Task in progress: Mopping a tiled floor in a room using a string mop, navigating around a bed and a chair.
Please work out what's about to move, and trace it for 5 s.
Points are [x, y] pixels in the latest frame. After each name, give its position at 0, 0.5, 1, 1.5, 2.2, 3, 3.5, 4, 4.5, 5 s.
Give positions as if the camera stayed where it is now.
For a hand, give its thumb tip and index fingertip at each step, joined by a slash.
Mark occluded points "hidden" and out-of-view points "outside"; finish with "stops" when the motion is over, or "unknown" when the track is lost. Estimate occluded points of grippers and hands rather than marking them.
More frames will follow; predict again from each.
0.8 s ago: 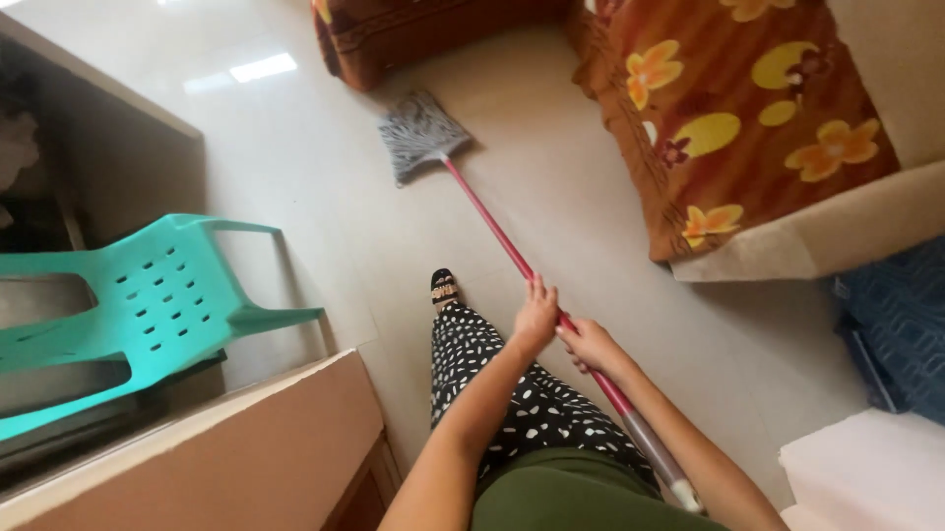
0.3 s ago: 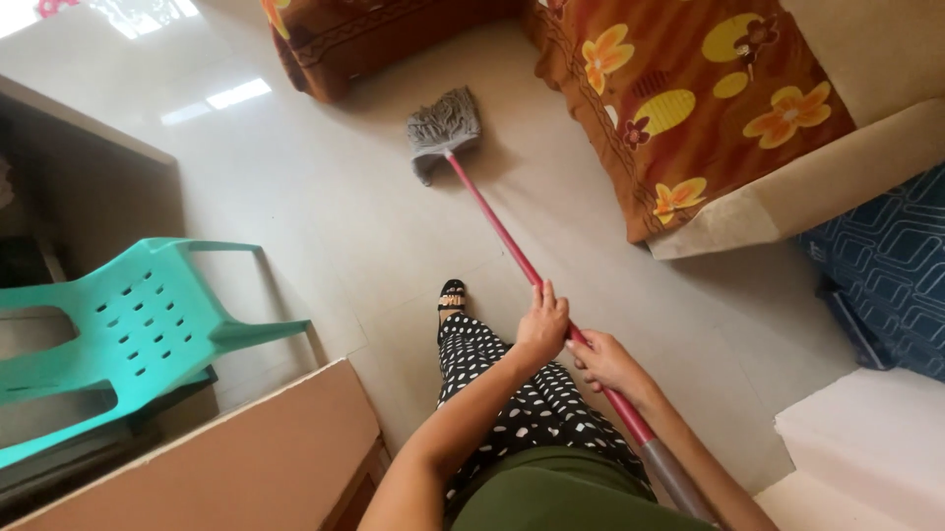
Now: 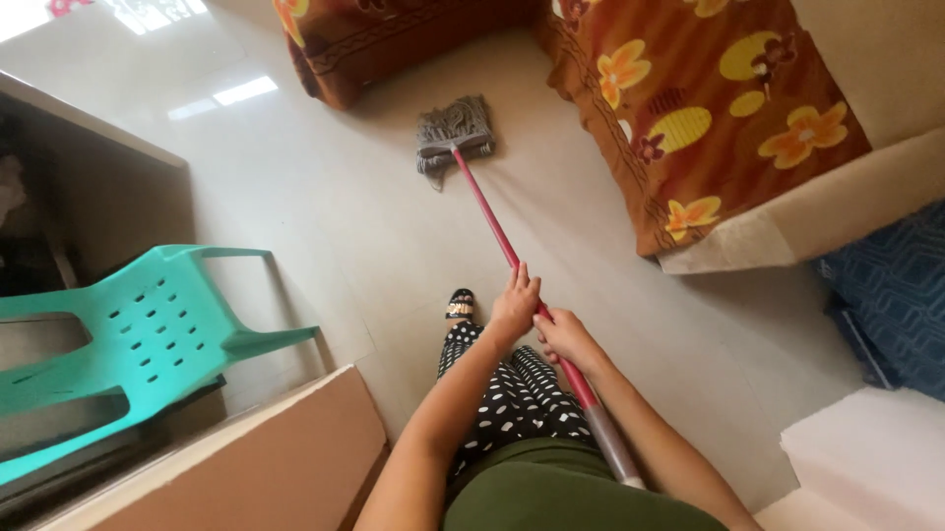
string mop with red handle: [505, 246] [481, 206] [472, 178] [475, 173] [468, 154] [478, 141] [499, 177] [556, 270] [511, 233] [482, 215]
left hand: [541, 309]/[536, 283] [519, 264]/[520, 245] [500, 226]/[502, 210] [514, 241]/[513, 228] [500, 206]/[501, 194] [501, 191]/[504, 179] [543, 222]/[540, 205] [609, 297]/[604, 279] [566, 257]/[564, 245] [525, 235]/[524, 227]
right hand: [532, 317]/[534, 321] [516, 271]/[520, 283] [495, 236]/[499, 243] [508, 245]/[513, 230] [487, 202]/[493, 192] [490, 194]/[497, 177] [558, 236]/[545, 217] [651, 321]/[619, 293] [599, 272]/[574, 244] [559, 253]/[532, 229]

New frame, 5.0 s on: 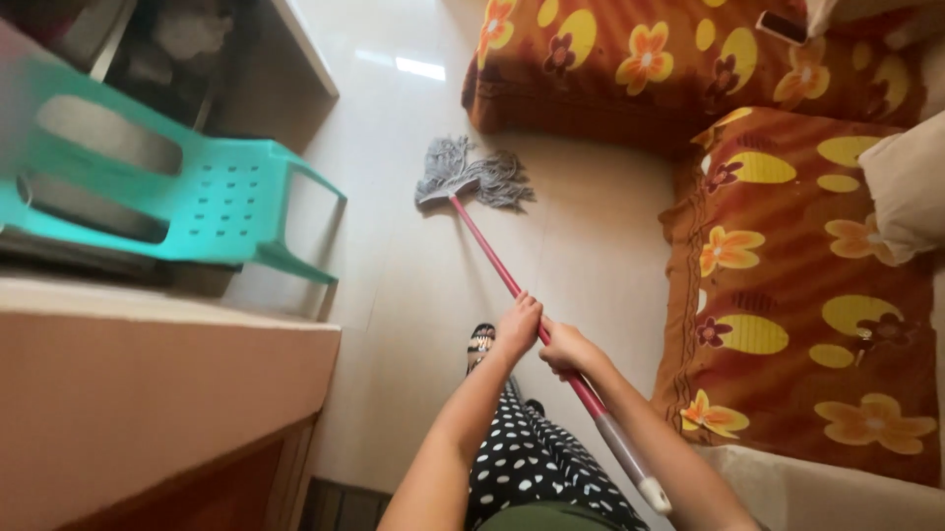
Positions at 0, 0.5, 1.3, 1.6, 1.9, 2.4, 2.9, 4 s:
string mop with red handle: [508, 280] [525, 359] [493, 285] [510, 358] [531, 375] [505, 321] [475, 232] [429, 130]
left hand: [535, 321]/[538, 315] [567, 416]/[569, 409] [525, 321]/[527, 314] [553, 408]/[554, 399] [584, 437]/[586, 429] [537, 362]/[540, 357] [507, 267]/[512, 266] [465, 160]/[466, 154]
right hand: [544, 356]/[538, 320] [583, 463]/[570, 413] [528, 363]/[527, 325] [559, 463]/[554, 412] [594, 498]/[586, 440] [549, 401]/[545, 362] [511, 277]/[505, 253] [457, 158]/[470, 159]

